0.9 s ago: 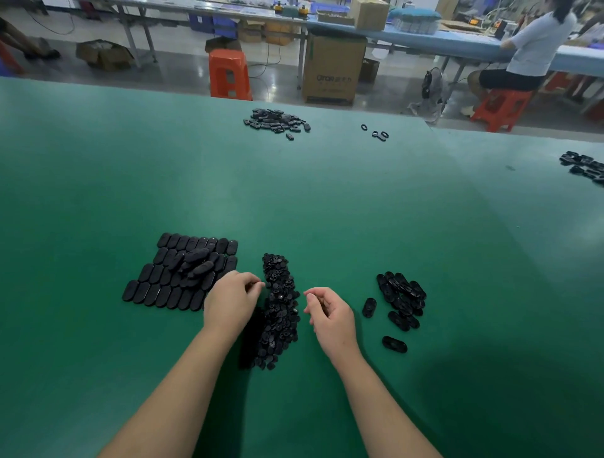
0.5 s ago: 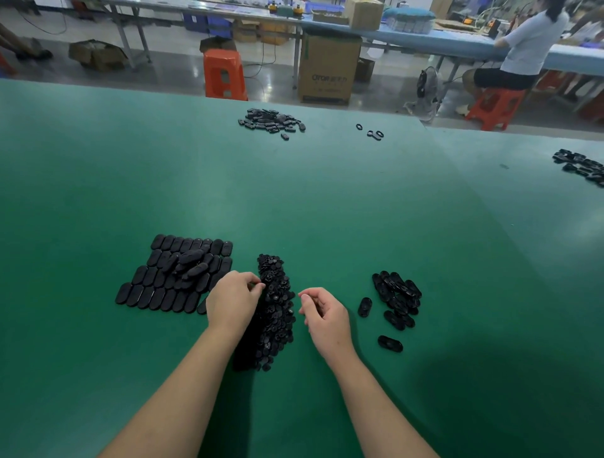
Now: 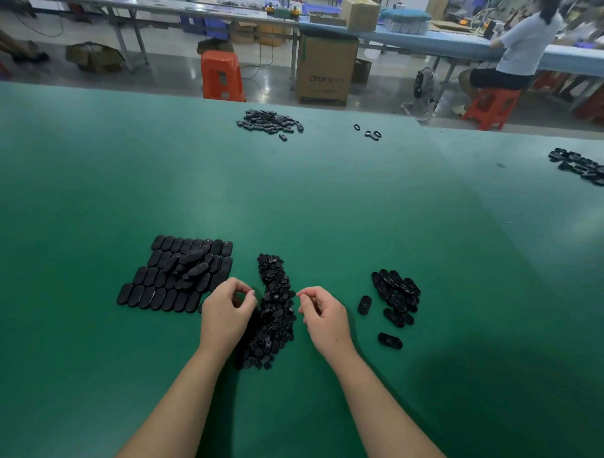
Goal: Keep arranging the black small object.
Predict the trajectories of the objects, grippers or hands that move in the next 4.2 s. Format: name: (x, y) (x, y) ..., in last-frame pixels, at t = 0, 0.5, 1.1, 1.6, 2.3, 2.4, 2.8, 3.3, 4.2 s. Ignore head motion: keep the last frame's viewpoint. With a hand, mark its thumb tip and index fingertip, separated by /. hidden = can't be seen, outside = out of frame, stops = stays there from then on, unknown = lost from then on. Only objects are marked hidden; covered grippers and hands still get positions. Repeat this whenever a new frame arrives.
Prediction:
black oval plastic shell: (364, 305) (364, 300) (333, 302) (314, 287) (314, 290) (317, 291) (311, 296) stops
left hand: (251, 295)/(249, 299) (249, 290)/(248, 295) (251, 290)/(255, 288) (252, 290)/(257, 287) (249, 287)/(250, 275) (249, 287)/(253, 281) (253, 286)/(259, 285) (300, 296)/(304, 297) (308, 295)/(307, 294)
right hand: (302, 297)/(295, 299) (356, 295)/(364, 292) (337, 305)/(335, 293) (319, 291)/(309, 288) (313, 296)/(314, 296) (310, 295)/(315, 295) (307, 299)/(306, 300) (313, 300)/(310, 294) (314, 297)/(309, 293)

